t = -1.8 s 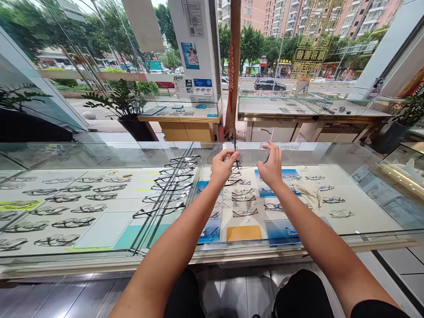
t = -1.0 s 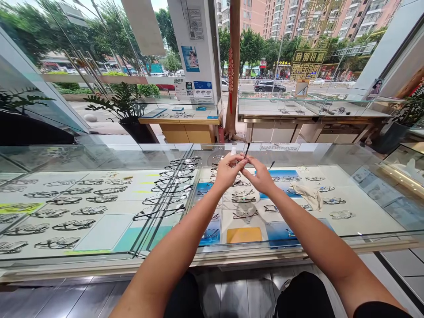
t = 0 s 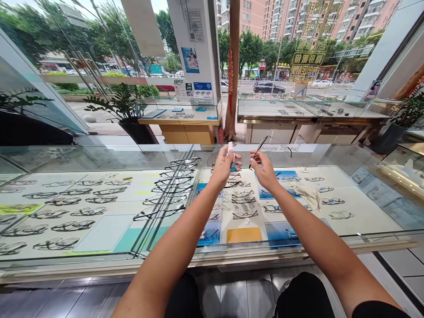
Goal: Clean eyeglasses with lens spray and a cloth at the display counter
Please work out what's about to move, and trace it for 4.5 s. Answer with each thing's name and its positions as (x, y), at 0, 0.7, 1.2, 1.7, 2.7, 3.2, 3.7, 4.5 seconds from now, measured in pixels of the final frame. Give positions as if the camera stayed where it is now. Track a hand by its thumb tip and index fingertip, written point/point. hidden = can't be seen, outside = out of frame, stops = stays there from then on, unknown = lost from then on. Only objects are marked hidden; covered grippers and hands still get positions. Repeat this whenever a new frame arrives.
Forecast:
black-framed eyeglasses: (256, 156) (250, 163) (245, 163) (251, 160) (255, 158) (266, 150) (285, 138) (276, 143)
small lens spray bottle: (231, 158) (231, 165) (232, 165) (218, 162) (201, 159) (202, 161) (204, 164) (204, 164)
beige cleaning cloth: (308, 196) (308, 196) (308, 196) (308, 196) (308, 196) (308, 196) (298, 201) (283, 208)
left hand: (236, 147)/(234, 147) (227, 145)/(232, 168) (233, 149)/(231, 171) (240, 155)/(233, 174) (210, 164)/(205, 157) (211, 157)/(194, 146) (276, 193)/(286, 184) (266, 205)/(268, 199)
right hand: (251, 158)/(249, 154) (245, 165)/(241, 169) (244, 167)/(240, 172) (250, 159)/(245, 162) (255, 156)/(250, 158) (266, 147)/(260, 150) (290, 133)/(281, 136) (279, 138)/(272, 141)

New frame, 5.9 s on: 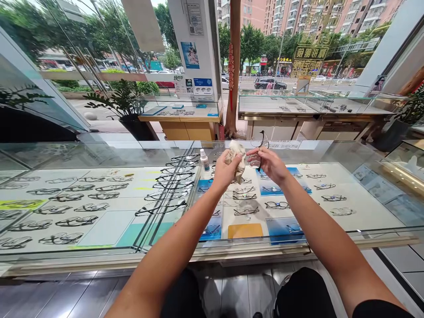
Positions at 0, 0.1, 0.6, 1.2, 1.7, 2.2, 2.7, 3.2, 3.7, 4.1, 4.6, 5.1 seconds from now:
black-framed eyeglasses: (256, 154) (256, 154) (254, 156) (257, 155) (260, 155) (260, 154) (262, 154) (265, 152) (265, 155) (261, 157) (271, 155) (266, 153)
beige cleaning cloth: (236, 159) (238, 160) (238, 163) (243, 163) (249, 164) (247, 166) (242, 165) (242, 172) (235, 164) (235, 163) (256, 175) (259, 172)
left hand: (245, 155)/(239, 158) (244, 154)/(238, 162) (247, 154)/(236, 160) (237, 149)/(238, 154) (244, 153)/(243, 156) (250, 159)/(244, 159) (230, 145)/(225, 155) (231, 144)/(234, 151) (221, 140)/(232, 144) (222, 141)/(234, 144) (240, 152)/(241, 158) (261, 171)/(256, 159)
right hand: (256, 152)/(252, 154) (255, 153)/(250, 155) (253, 158)/(247, 159) (257, 154)/(250, 154) (259, 152)/(253, 152) (260, 152)/(252, 153) (261, 150)/(254, 150) (266, 148)/(259, 150) (269, 154)/(264, 158) (261, 156)/(252, 160) (273, 150)/(262, 153) (267, 150)/(258, 151)

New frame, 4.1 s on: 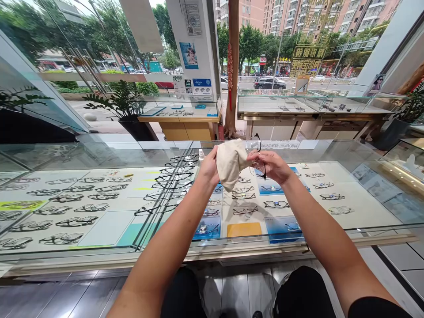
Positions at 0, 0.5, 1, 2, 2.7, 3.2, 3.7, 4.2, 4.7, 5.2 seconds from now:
black-framed eyeglasses: (258, 156) (268, 155) (263, 153) (267, 147) (268, 147) (266, 151) (262, 156) (256, 157) stops
beige cleaning cloth: (231, 163) (252, 174) (252, 172) (254, 168) (245, 171) (242, 172) (243, 170) (239, 170) (231, 168) (234, 167)
left hand: (220, 141)/(232, 144) (238, 151)/(239, 157) (258, 170)/(253, 158) (258, 169)/(252, 181) (248, 159)/(243, 168) (248, 162)/(238, 170) (243, 154)/(241, 161) (236, 148)/(235, 157) (233, 148)/(223, 161) (234, 149)/(228, 160)
right hand: (258, 156)/(250, 159) (270, 149)/(259, 152) (264, 149)/(255, 151) (271, 142)/(266, 145) (272, 143)/(268, 146) (266, 149)/(263, 154) (263, 154)/(259, 160) (256, 157)/(252, 162) (256, 152)/(253, 157) (253, 151)/(250, 154)

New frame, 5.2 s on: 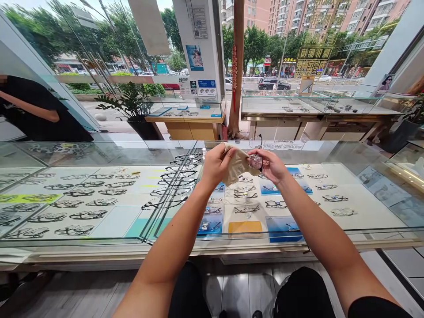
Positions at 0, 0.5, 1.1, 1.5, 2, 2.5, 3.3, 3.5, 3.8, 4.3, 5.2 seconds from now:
black-framed eyeglasses: (256, 155) (260, 154) (264, 152) (262, 152) (260, 152) (258, 155) (256, 155) (256, 155) (256, 155) (256, 152) (255, 151)
beige cleaning cloth: (237, 165) (236, 160) (240, 159) (243, 166) (249, 168) (253, 169) (254, 179) (255, 180) (253, 180) (251, 174) (247, 172)
left hand: (236, 148)/(230, 158) (233, 146)/(220, 139) (233, 145)/(228, 150) (238, 147)/(230, 157) (243, 151)/(235, 159) (252, 157)/(243, 164) (255, 160)/(245, 161) (256, 161)/(252, 166) (255, 163)/(256, 168) (260, 167)/(250, 173) (258, 164)/(255, 160)
right hand: (255, 150)/(252, 153) (259, 146)/(257, 149) (263, 144)/(260, 148) (261, 145)/(259, 149) (259, 145)/(253, 149) (255, 149)/(249, 155) (254, 150)/(248, 157) (254, 151)/(248, 157) (256, 151)/(249, 156) (254, 152)/(250, 159) (252, 152)/(247, 155)

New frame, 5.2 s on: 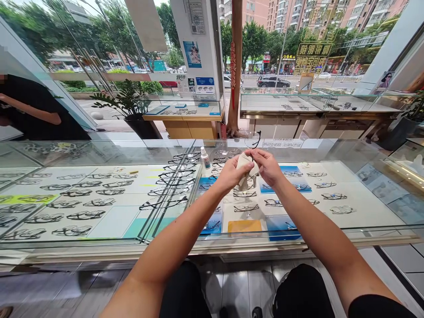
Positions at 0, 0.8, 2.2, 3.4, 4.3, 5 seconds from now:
left hand: (257, 163)/(253, 159) (253, 162)/(254, 164) (257, 170)/(255, 162) (258, 169)/(254, 163) (251, 157)/(250, 157) (254, 165)/(252, 160)

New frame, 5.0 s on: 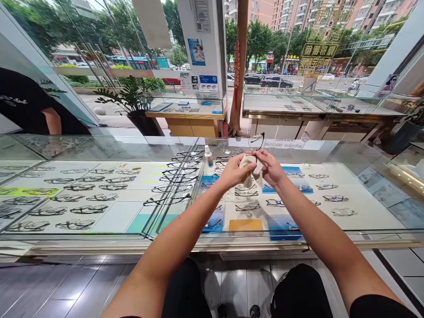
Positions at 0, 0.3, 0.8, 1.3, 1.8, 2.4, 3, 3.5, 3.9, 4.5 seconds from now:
black-framed eyeglasses: (256, 149) (254, 152) (256, 150) (256, 152) (254, 153) (254, 152) (248, 156) (246, 157) (245, 159) (248, 156)
beige cleaning cloth: (250, 170) (248, 172) (251, 170) (252, 171) (247, 170) (241, 161) (242, 164) (240, 165) (240, 169) (243, 167)
left hand: (259, 164)/(256, 160) (251, 154)/(254, 158) (259, 167)/(255, 163) (256, 161)/(254, 164) (256, 158)/(250, 162) (237, 141)/(243, 152) (243, 148)/(247, 152) (254, 158)/(245, 154) (243, 146)/(241, 155) (250, 155)/(246, 155)
right hand: (256, 152)/(256, 156) (253, 154)/(254, 157) (255, 153)/(256, 155) (256, 152)/(257, 155) (252, 155)/(251, 156) (254, 154)/(254, 158) (248, 161)/(249, 164) (246, 164)/(243, 165) (244, 166)/(241, 168) (247, 160)/(248, 165)

